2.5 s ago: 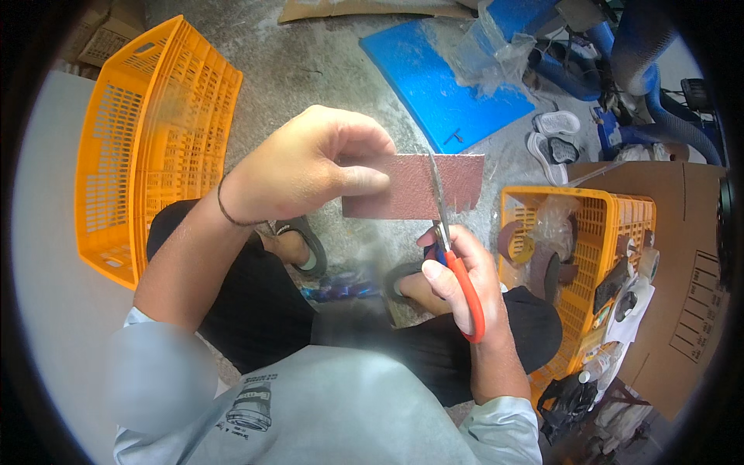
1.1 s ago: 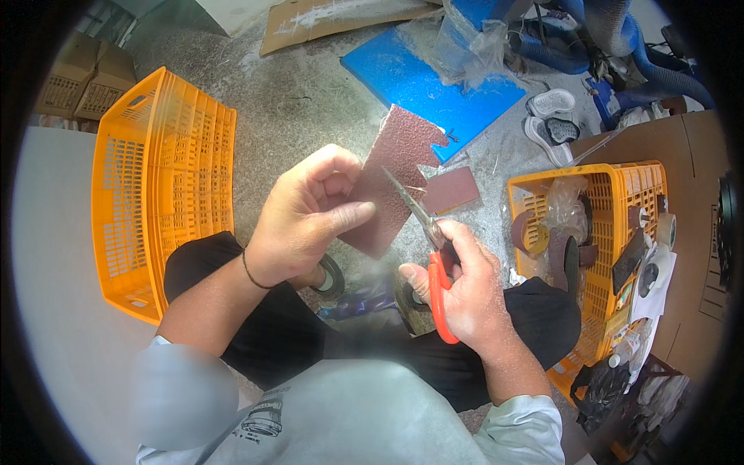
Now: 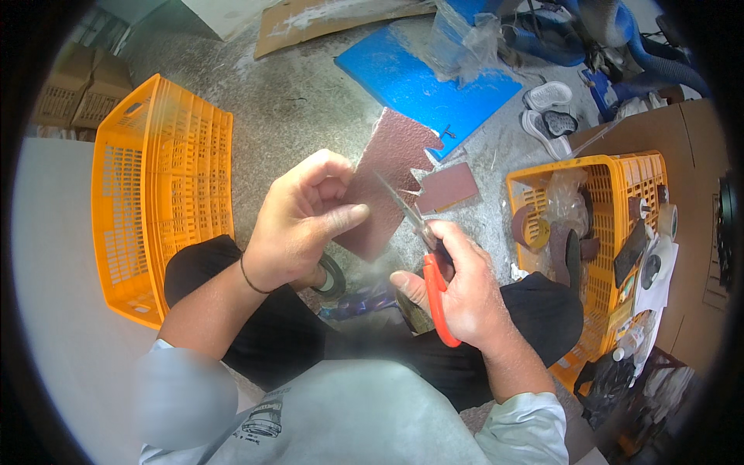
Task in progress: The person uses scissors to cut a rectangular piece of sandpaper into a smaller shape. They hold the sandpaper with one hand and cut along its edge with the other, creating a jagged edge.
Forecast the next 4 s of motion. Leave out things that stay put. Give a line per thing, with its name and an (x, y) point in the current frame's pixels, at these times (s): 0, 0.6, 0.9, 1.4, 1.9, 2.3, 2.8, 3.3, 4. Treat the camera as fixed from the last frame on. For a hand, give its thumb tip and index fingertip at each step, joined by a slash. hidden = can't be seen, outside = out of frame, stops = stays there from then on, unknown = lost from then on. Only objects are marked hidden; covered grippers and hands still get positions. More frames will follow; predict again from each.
reddish-brown sandpaper strip: (386, 181) (383, 185) (384, 182) (387, 194) (389, 199) (390, 196) (376, 152) (379, 178) (377, 183)
left hand: (361, 218)/(357, 183) (356, 218)/(353, 186) (355, 216)/(352, 184) (360, 229)/(356, 196) (362, 233)/(355, 199) (361, 230)/(357, 194) (344, 191)/(353, 142) (353, 186)/(351, 163) (356, 189)/(355, 169)
right hand: (394, 282)/(424, 232) (405, 269)/(425, 243) (399, 270)/(420, 240) (403, 273)/(419, 241) (394, 280)/(412, 237) (396, 279)/(414, 231) (396, 293)/(415, 241) (400, 292)/(408, 249) (399, 282)/(408, 247)

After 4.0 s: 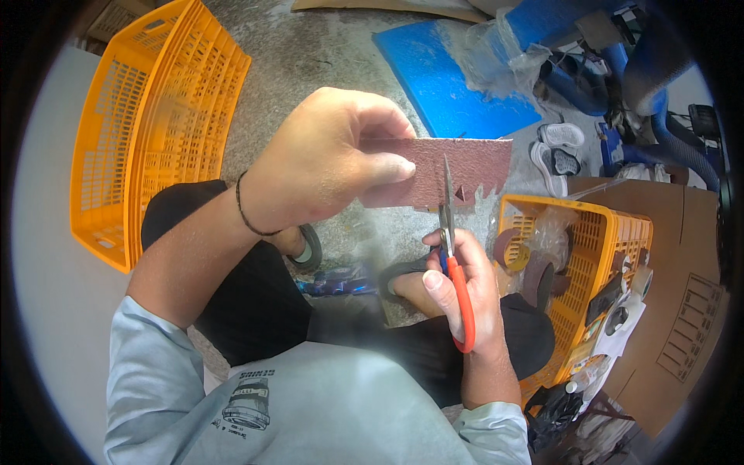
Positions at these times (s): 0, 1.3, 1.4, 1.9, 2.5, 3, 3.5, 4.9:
reddish-brown sandpaper strip: (432, 172) (436, 179) (436, 179) (433, 179) (435, 185) (434, 190) (431, 190) hidden
left hand: (410, 172)/(413, 151) (406, 179)/(416, 163) (407, 179)/(416, 163) (405, 178)/(415, 160) (407, 186)/(419, 161) (407, 188)/(414, 167) (404, 187)/(412, 167) unknown
right hand: (416, 276)/(430, 242) (420, 271)/(430, 243) (422, 269)/(431, 245) (425, 268)/(429, 251) (424, 270)/(429, 249) (423, 269)/(426, 248) (423, 272)/(425, 249) (414, 266)/(447, 229)

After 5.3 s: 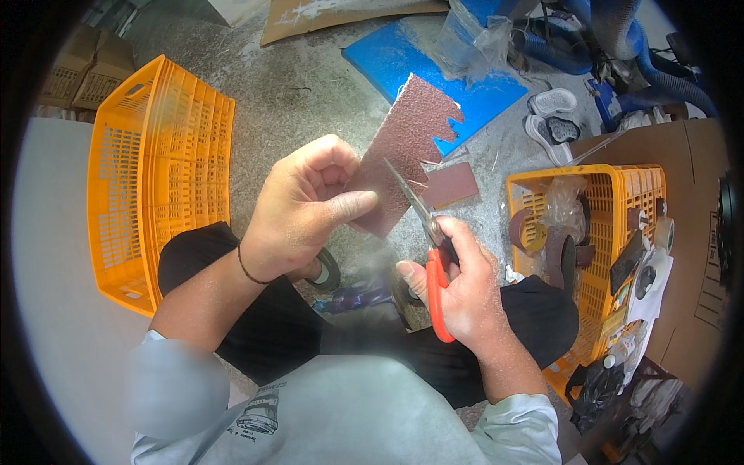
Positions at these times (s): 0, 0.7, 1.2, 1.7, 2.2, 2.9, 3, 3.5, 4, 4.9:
reddish-brown sandpaper strip: (400, 155) (403, 162) (404, 161) (403, 162) (406, 168) (408, 176) (409, 176) (406, 183) (392, 139) (389, 179)
red-handled scissors: (432, 244) (432, 248) (433, 250) (432, 251) (431, 253) (430, 256) (431, 254) (429, 259) (432, 261) (436, 248)
left hand: (373, 203)/(363, 180) (374, 206)/(363, 187) (374, 206)/(361, 188) (369, 213)/(353, 191) (370, 216)/(354, 193) (373, 223)/(356, 201) (372, 222)/(356, 200) (375, 229)/(355, 208) (360, 187)/(357, 163) (369, 185)/(375, 160)
right hand: (400, 269)/(430, 227) (400, 271)/(428, 231) (404, 266)/(425, 236) (399, 276)/(423, 232) (404, 269)/(424, 237) (397, 277)/(419, 236) (398, 274)/(419, 236) (396, 277)/(417, 234) (398, 297)/(415, 239) (413, 283)/(412, 244)

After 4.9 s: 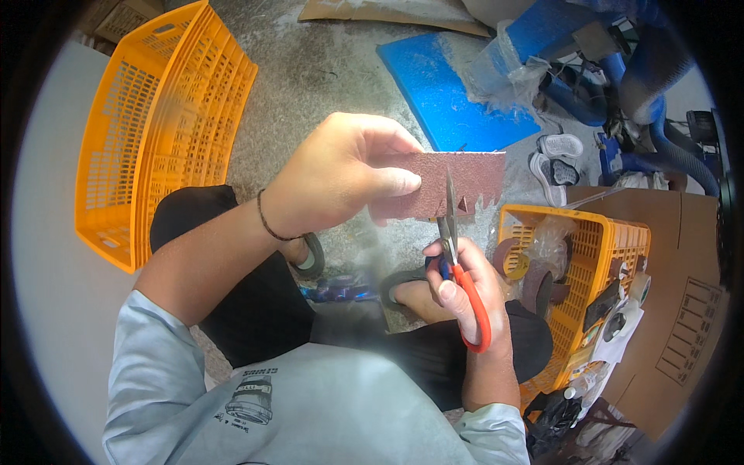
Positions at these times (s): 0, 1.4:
reddish-brown sandpaper strip: (435, 185) (428, 207)
left hand: (417, 186)/(424, 164) (407, 205)/(417, 195)

